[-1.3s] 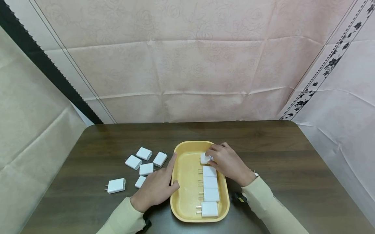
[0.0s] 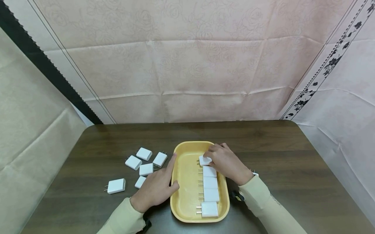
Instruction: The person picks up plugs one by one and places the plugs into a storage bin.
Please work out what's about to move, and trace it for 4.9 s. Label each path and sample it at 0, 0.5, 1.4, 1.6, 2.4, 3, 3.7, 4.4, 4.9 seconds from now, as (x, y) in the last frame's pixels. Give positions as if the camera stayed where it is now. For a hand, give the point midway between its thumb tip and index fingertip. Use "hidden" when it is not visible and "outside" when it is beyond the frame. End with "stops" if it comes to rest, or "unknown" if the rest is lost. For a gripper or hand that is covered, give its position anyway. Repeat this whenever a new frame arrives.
right hand: (206, 162) (205, 163) (206, 163) (206, 164) (208, 165) (207, 164) (206, 162) (209, 158) (216, 154)

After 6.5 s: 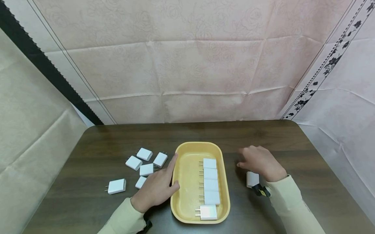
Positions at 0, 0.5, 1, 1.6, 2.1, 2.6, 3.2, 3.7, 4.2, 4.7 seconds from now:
white plug adapter: (253, 179) (253, 179) (253, 183) (253, 184) (254, 182) (252, 179) (248, 174) (244, 169) (242, 166) (240, 163)
right hand: (238, 164) (242, 172) (245, 175) (246, 179) (246, 179) (245, 176) (244, 173) (240, 169) (238, 167) (236, 162)

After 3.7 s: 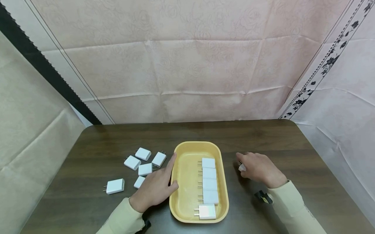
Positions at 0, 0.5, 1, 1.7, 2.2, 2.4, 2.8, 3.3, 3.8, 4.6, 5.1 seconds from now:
white plug adapter: (243, 168) (241, 166) (238, 162) (235, 158) (232, 156) (232, 156) (231, 156) (230, 156) (228, 156) (221, 157) (216, 158)
right hand: (239, 169) (237, 166) (234, 162) (230, 156) (228, 154) (227, 154) (227, 154) (226, 155) (222, 155) (215, 156) (210, 157)

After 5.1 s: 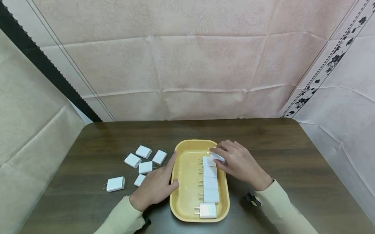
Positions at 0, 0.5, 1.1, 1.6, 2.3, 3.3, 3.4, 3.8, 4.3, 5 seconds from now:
white plug adapter: (217, 157) (215, 157) (213, 158) (210, 159) stops
right hand: (211, 156) (209, 157) (207, 159) (205, 160) stops

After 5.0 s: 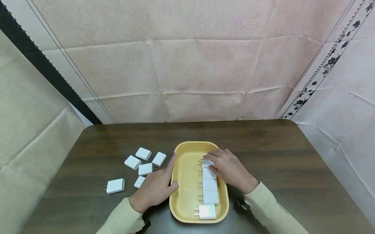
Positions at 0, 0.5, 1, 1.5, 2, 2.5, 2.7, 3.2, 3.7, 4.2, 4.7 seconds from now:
left hand: (175, 166) (175, 166) (177, 165) (166, 159) (161, 157) stops
right hand: (205, 164) (205, 160) (207, 155) stops

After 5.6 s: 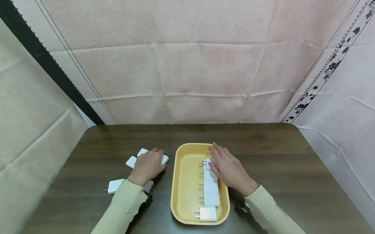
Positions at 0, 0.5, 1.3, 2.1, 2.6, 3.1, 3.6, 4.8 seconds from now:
white plug adapter: (164, 160) (165, 159) (167, 157) (170, 158) (175, 160) (179, 162) (183, 167) (188, 179)
left hand: (163, 159) (164, 159) (165, 156) (172, 155) (175, 156) (180, 159) (186, 164) (189, 180)

